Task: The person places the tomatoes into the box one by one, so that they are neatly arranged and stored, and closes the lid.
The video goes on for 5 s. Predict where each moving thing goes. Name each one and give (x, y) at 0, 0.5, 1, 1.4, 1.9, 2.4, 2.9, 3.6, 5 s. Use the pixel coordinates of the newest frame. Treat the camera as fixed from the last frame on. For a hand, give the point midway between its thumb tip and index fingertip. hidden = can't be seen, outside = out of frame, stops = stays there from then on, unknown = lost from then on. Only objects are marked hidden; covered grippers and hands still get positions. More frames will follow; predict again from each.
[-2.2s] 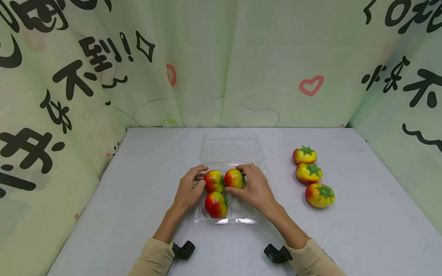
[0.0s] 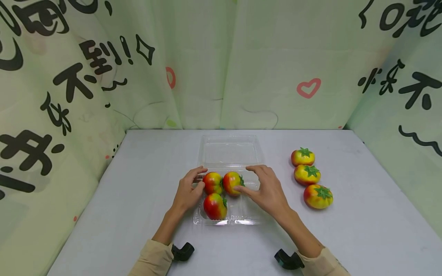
right hand: (247, 178) (259, 178) (267, 178) (274, 178) (282, 179) (291, 180) (298, 180) (310, 182) (317, 190)

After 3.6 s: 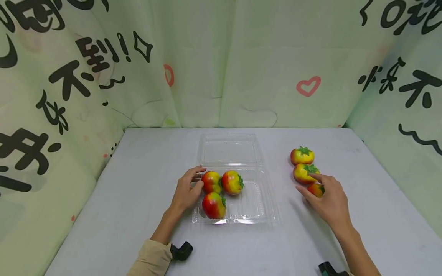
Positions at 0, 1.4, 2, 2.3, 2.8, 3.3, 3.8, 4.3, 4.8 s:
red and yellow tomato: (316, 192) (320, 194) (313, 189) (308, 186) (299, 183) (294, 183) (288, 184) (282, 185) (274, 186)
right hand: (309, 181) (317, 189) (311, 184) (307, 181) (299, 179) (293, 179) (288, 180) (282, 182) (275, 182)

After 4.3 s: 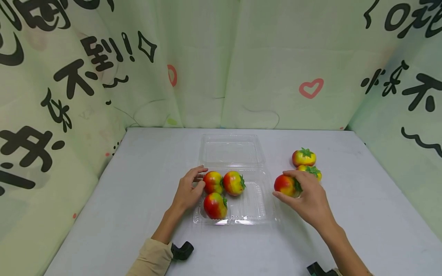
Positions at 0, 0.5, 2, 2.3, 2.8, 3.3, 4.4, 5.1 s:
red and yellow tomato: (287, 186) (280, 186) (257, 193) (253, 196) (250, 200) (247, 201) (243, 203) (240, 205)
right hand: (283, 183) (277, 183) (254, 191) (251, 193) (247, 197) (244, 198) (241, 199) (238, 201)

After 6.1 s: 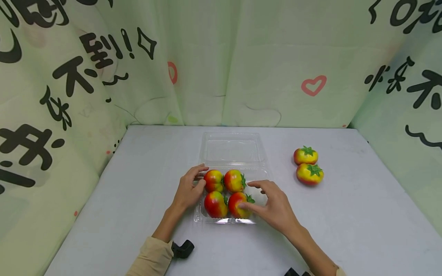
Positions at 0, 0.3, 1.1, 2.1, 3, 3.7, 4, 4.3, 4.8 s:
right hand: (250, 194) (254, 192) (266, 186) (274, 180) (281, 176) (288, 174) (292, 172) (295, 170) (300, 169)

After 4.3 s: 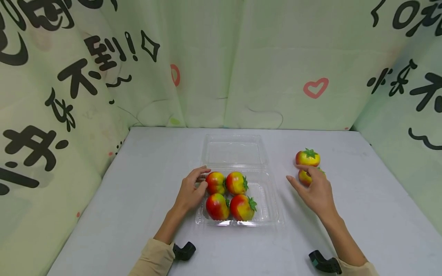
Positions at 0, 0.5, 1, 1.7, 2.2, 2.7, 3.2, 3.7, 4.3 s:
red and yellow tomato: (309, 176) (309, 176) (310, 175) (315, 175) (315, 176) (314, 176) (312, 174) (308, 173) (300, 172)
right hand: (297, 173) (303, 171) (306, 170) (314, 172) (316, 173) (315, 172) (313, 171) (308, 170) (301, 169)

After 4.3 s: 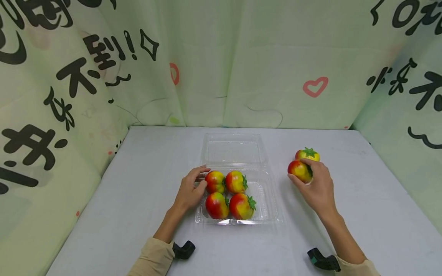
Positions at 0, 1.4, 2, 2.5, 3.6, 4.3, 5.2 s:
red and yellow tomato: (300, 171) (279, 171) (271, 172) (262, 174) (257, 182) stops
right hand: (300, 168) (280, 168) (273, 169) (265, 171) (260, 178) (267, 175) (278, 173)

